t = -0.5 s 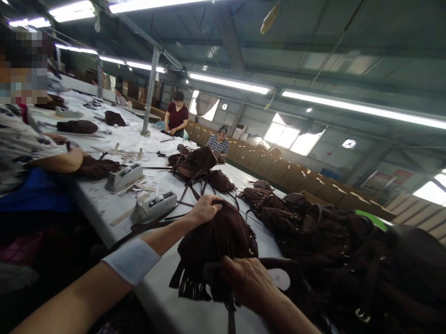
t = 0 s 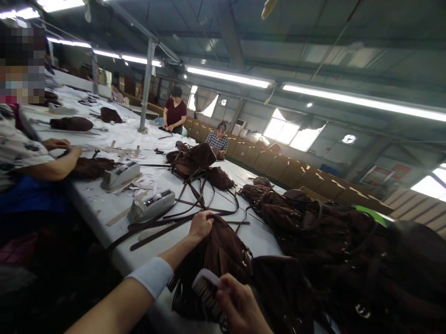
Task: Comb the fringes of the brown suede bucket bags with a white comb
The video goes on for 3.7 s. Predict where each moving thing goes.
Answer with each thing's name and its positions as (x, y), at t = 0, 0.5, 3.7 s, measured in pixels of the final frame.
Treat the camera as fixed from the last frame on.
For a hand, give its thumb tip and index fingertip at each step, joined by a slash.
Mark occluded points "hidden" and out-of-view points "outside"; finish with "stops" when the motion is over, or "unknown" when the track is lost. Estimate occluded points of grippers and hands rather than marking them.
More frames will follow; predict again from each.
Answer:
brown suede fringed bucket bag: (213, 262) (208, 276) (197, 265)
white comb: (211, 292) (219, 257) (221, 233)
left hand: (213, 219)/(216, 216) (205, 259)/(221, 238) (188, 249)/(184, 257)
right hand: (217, 289)/(218, 296) (225, 260)/(224, 265) (232, 236)/(224, 235)

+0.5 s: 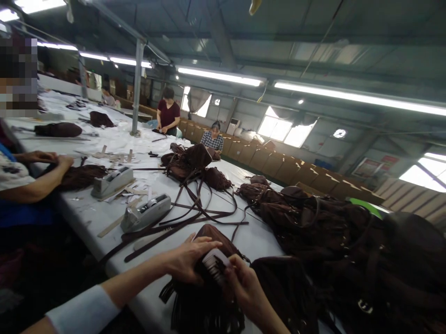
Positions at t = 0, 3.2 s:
brown suede fringed bucket bag: (208, 286) (196, 275)
white comb: (218, 265) (220, 238)
left hand: (204, 267)/(220, 243) (185, 258)/(182, 266)
right hand: (224, 268)/(223, 273) (230, 242)/(222, 241)

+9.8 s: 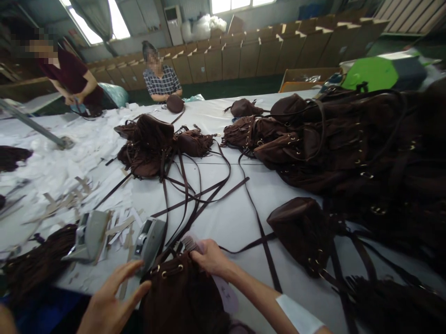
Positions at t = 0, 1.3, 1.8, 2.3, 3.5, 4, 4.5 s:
brown suede fringed bucket bag: (185, 297) (210, 288) (201, 290) (206, 287) (207, 298) (205, 299) (202, 300)
white comb: (194, 245) (231, 239) (197, 256) (222, 234) (225, 263) (282, 242) (245, 260)
left hand: (156, 281)/(152, 266) (193, 302)/(191, 276) (192, 304)/(198, 286) (186, 310)/(194, 284) (191, 319)/(201, 274) unknown
right hand: (192, 257)/(193, 263) (242, 252)/(233, 237) (214, 266)/(205, 251) (230, 243)/(225, 236) (234, 276)/(229, 267) (291, 256)/(288, 253) (256, 272)/(247, 261)

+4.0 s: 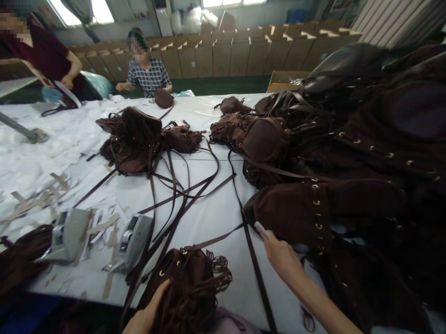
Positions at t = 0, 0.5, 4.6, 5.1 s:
brown suede fringed bucket bag: (189, 287) (187, 288) (202, 272) (198, 276)
white comb: (261, 230) (228, 249) (238, 235) (217, 250)
right hand: (268, 242)/(266, 239) (238, 258)/(230, 250) (243, 245)/(238, 244) (235, 257)/(224, 249)

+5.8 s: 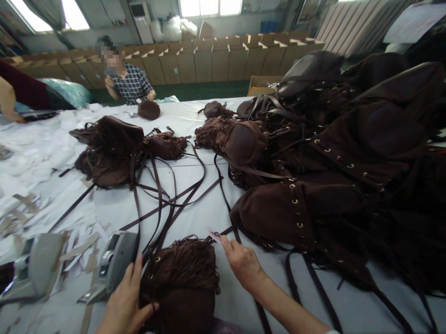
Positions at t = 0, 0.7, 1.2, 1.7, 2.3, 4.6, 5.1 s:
brown suede fringed bucket bag: (181, 288) (180, 283) (181, 289) (186, 299) (183, 290) hidden hidden
white comb: (217, 238) (222, 239) (211, 267) (232, 249) (227, 234) (239, 269) hidden
left hand: (158, 287)/(146, 254) (201, 306)/(207, 268) outside/(205, 329) outside (222, 302)/(223, 313) unknown
right hand: (232, 247)/(222, 235) (235, 251)/(227, 244) (231, 272)/(217, 264) (244, 258)/(234, 248) (238, 238)/(231, 231) (256, 281)/(240, 266) unknown

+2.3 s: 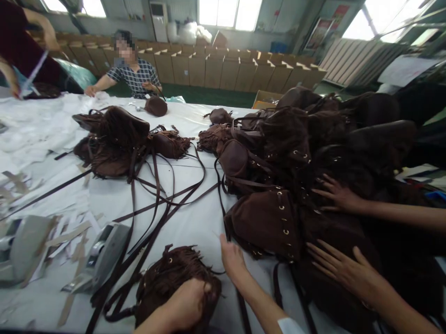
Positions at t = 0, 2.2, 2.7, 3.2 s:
brown suede fringed bucket bag: (174, 288) hidden hidden (149, 301)
white comb: (222, 238) (229, 273) hidden hidden
right hand: (231, 242)/(225, 235) (244, 285)/(230, 270) unknown

